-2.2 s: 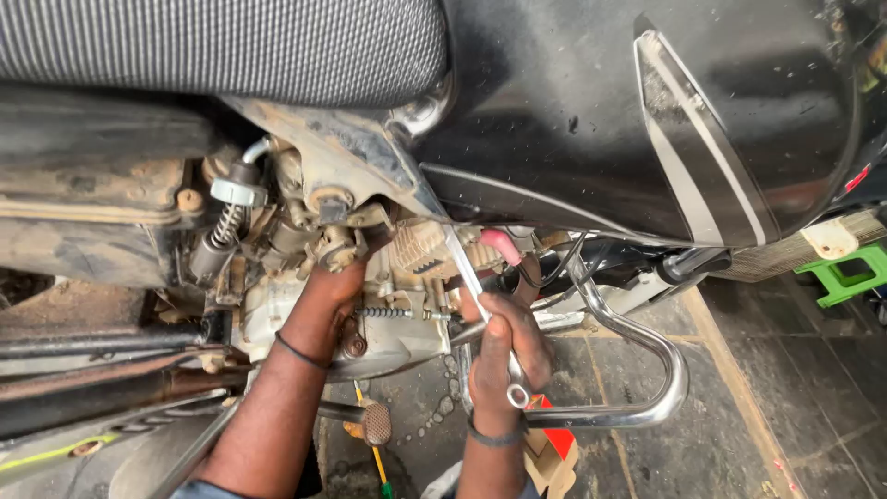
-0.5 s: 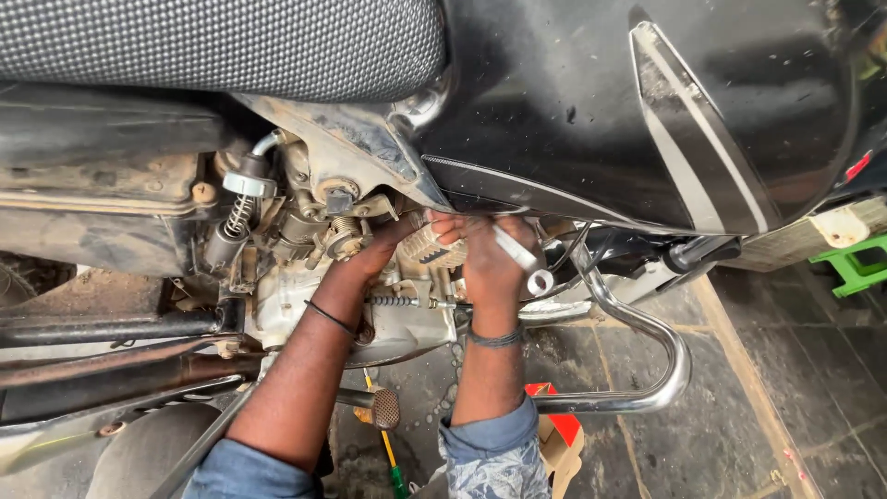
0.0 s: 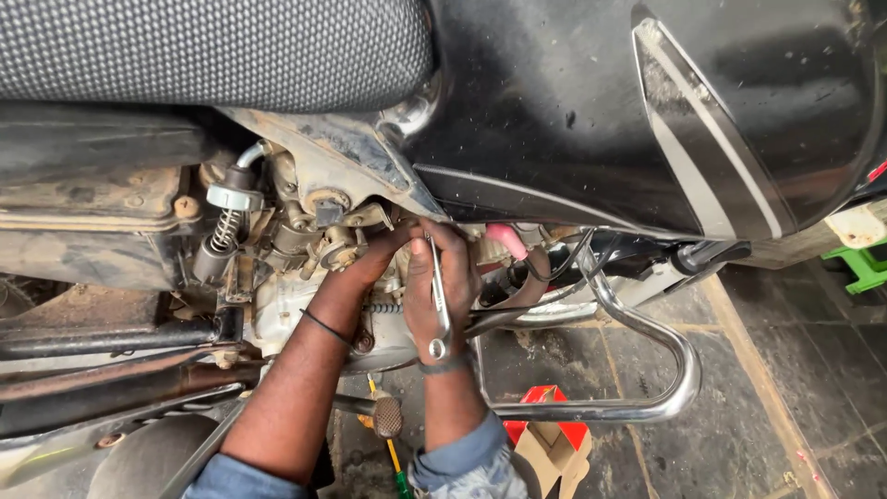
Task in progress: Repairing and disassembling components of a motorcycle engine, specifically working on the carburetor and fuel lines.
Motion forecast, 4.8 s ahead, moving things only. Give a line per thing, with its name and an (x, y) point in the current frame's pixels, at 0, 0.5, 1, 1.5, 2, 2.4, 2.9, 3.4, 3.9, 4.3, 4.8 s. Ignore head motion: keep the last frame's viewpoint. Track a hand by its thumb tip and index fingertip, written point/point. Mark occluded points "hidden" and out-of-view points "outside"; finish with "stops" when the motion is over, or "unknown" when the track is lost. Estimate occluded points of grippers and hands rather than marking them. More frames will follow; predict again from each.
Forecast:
silver combination wrench: (437, 284) (509, 241) (462, 280) (521, 249) (457, 289) (532, 231) (428, 277) (466, 281) (437, 282) (434, 283) (502, 252)
left hand: (416, 227)/(419, 211) (416, 220)/(415, 207) (414, 229)/(415, 223) (420, 221)/(422, 200) (423, 225)/(412, 217) (417, 223)/(418, 205) (419, 222)/(420, 199) (428, 222)/(419, 214) (418, 223)/(419, 212) (415, 224)/(415, 218) (412, 223)/(408, 194)
right hand: (414, 234)/(418, 221) (474, 205)/(449, 209) (437, 233)/(435, 221) (499, 218)/(480, 214) (443, 266)/(443, 244) (500, 216)/(474, 216) (415, 281)/(427, 245) (451, 261)/(447, 239) (431, 269)/(429, 247) (427, 267)/(428, 248) (467, 223)/(458, 220)

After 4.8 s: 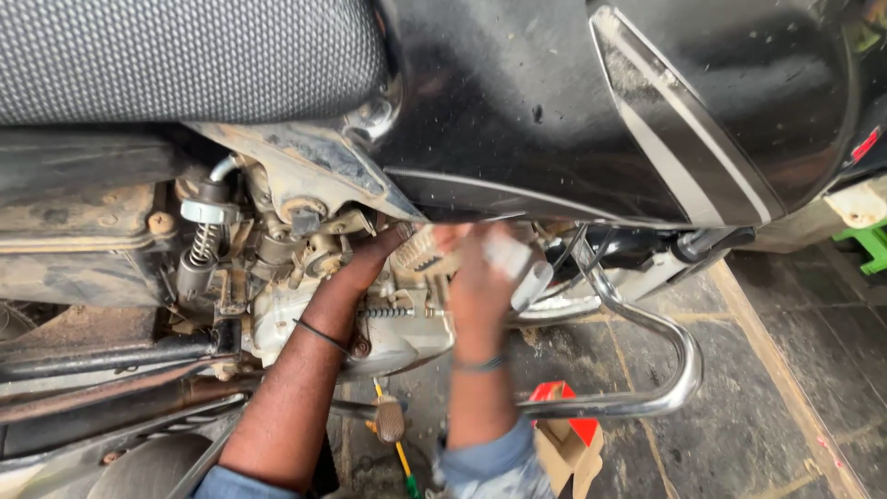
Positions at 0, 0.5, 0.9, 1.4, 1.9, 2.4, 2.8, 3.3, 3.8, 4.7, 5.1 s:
silver combination wrench: (500, 251) (431, 284) (483, 274) (508, 252) (529, 229) (507, 259) (504, 281) (460, 338) (414, 314) (388, 302) (388, 302)
left hand: (410, 225)/(406, 196) (411, 230)/(422, 227) (413, 233)/(413, 212) (420, 228)/(417, 195) (414, 224)/(421, 209) (414, 229)/(412, 203) (403, 235)/(400, 226) (394, 229)/(382, 218) (383, 228)/(367, 233) (390, 227)/(376, 230) (395, 224)/(380, 231)
right hand: (464, 223)/(455, 221) (410, 272)/(426, 246) (469, 247)/(462, 239) (489, 220)/(466, 225) (492, 213)/(472, 216) (484, 228)/(468, 220) (506, 265)/(487, 252) (477, 342)/(460, 325) (406, 315)/(413, 295) (404, 288)/(403, 274) (410, 288)/(409, 277)

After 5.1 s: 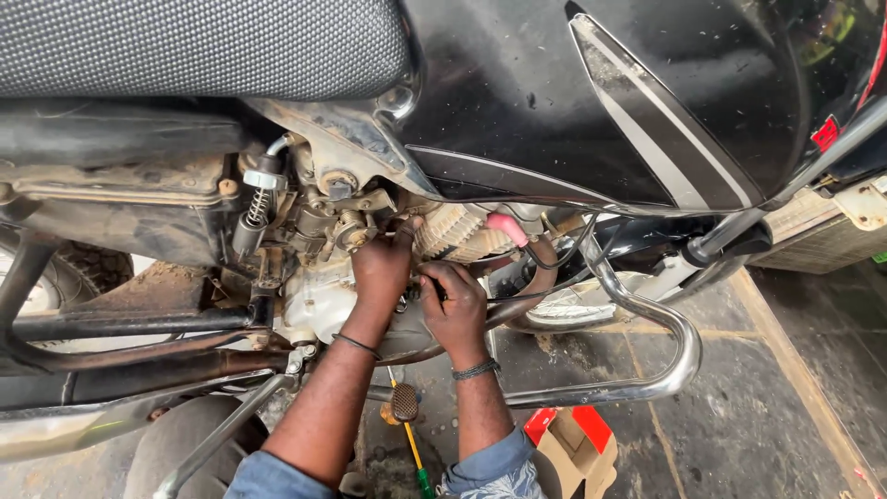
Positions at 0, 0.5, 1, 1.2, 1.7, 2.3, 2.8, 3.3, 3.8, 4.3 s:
left hand: (416, 219)/(402, 226) (412, 214)/(400, 217) (410, 213)/(399, 215) (411, 209)/(400, 225) (410, 216)/(396, 234) (411, 213)/(392, 212) (410, 212)/(403, 195) (417, 203)/(406, 203) (421, 210)/(411, 201) (428, 216)/(416, 208)
right hand: (426, 276)/(425, 266) (428, 275)/(425, 263) (427, 275)/(425, 264) (427, 274)/(425, 263) (432, 188)/(445, 176) (438, 181)/(452, 167) (445, 190)/(447, 176) (458, 196)/(460, 171) (464, 199)/(466, 180) (462, 202)/(462, 177)

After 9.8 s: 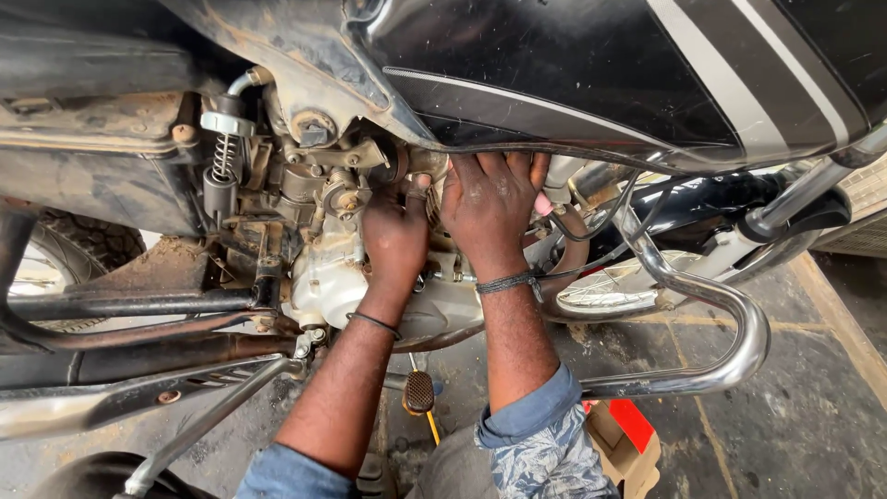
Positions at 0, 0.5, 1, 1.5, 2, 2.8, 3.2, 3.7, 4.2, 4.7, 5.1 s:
small metal bolt: hidden hidden (394, 197) (400, 200) (402, 209) (405, 223) (401, 225) (402, 221) (403, 225) hidden hidden
left hand: (425, 181)/(414, 188) (431, 190)/(413, 180) (390, 207)/(370, 176) (342, 241)/(344, 188) (342, 180)/(316, 149) (354, 185)/(329, 150) (353, 184)/(324, 155) (348, 194)/(321, 155) (345, 199)/(316, 164) (349, 203)/(318, 170) (346, 205)/(316, 173)
right hand: (452, 162)/(448, 142) (453, 161)/(450, 133) (430, 211)/(421, 201) (455, 186)/(447, 180) (441, 191)/(430, 181) (457, 190)/(433, 177) (452, 191)/(434, 179) (450, 192)/(433, 188) (448, 195)/(427, 183) (449, 193)/(430, 187) (403, 214)/(400, 192)

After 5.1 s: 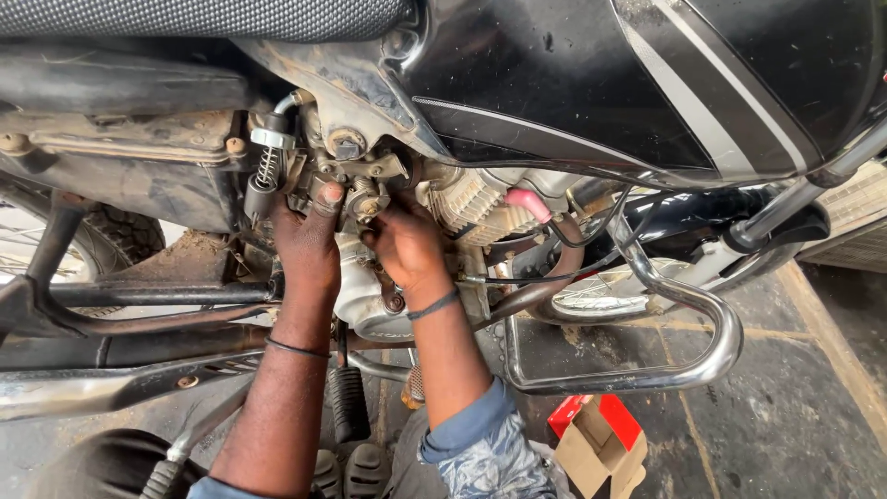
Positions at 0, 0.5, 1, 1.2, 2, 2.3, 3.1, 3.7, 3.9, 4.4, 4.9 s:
left hand: (327, 188)/(302, 157) (318, 229)/(327, 219) (390, 199)/(393, 179) (435, 166)/(433, 152) (436, 139)/(430, 126) (432, 135)/(428, 120) (429, 127)/(424, 111) (429, 131)/(423, 114) (428, 128)/(417, 114) (431, 133)/(425, 118) (430, 135)/(428, 117)
right hand: (386, 202)/(385, 181) (406, 224)/(410, 219) (431, 216)/(431, 211) (462, 176)/(452, 160) (446, 150)/(453, 125) (442, 154)/(448, 137) (445, 152)/(448, 115) (443, 146)/(444, 112) (443, 152)/(444, 113) (443, 151)/(444, 124) (442, 149)/(443, 123)

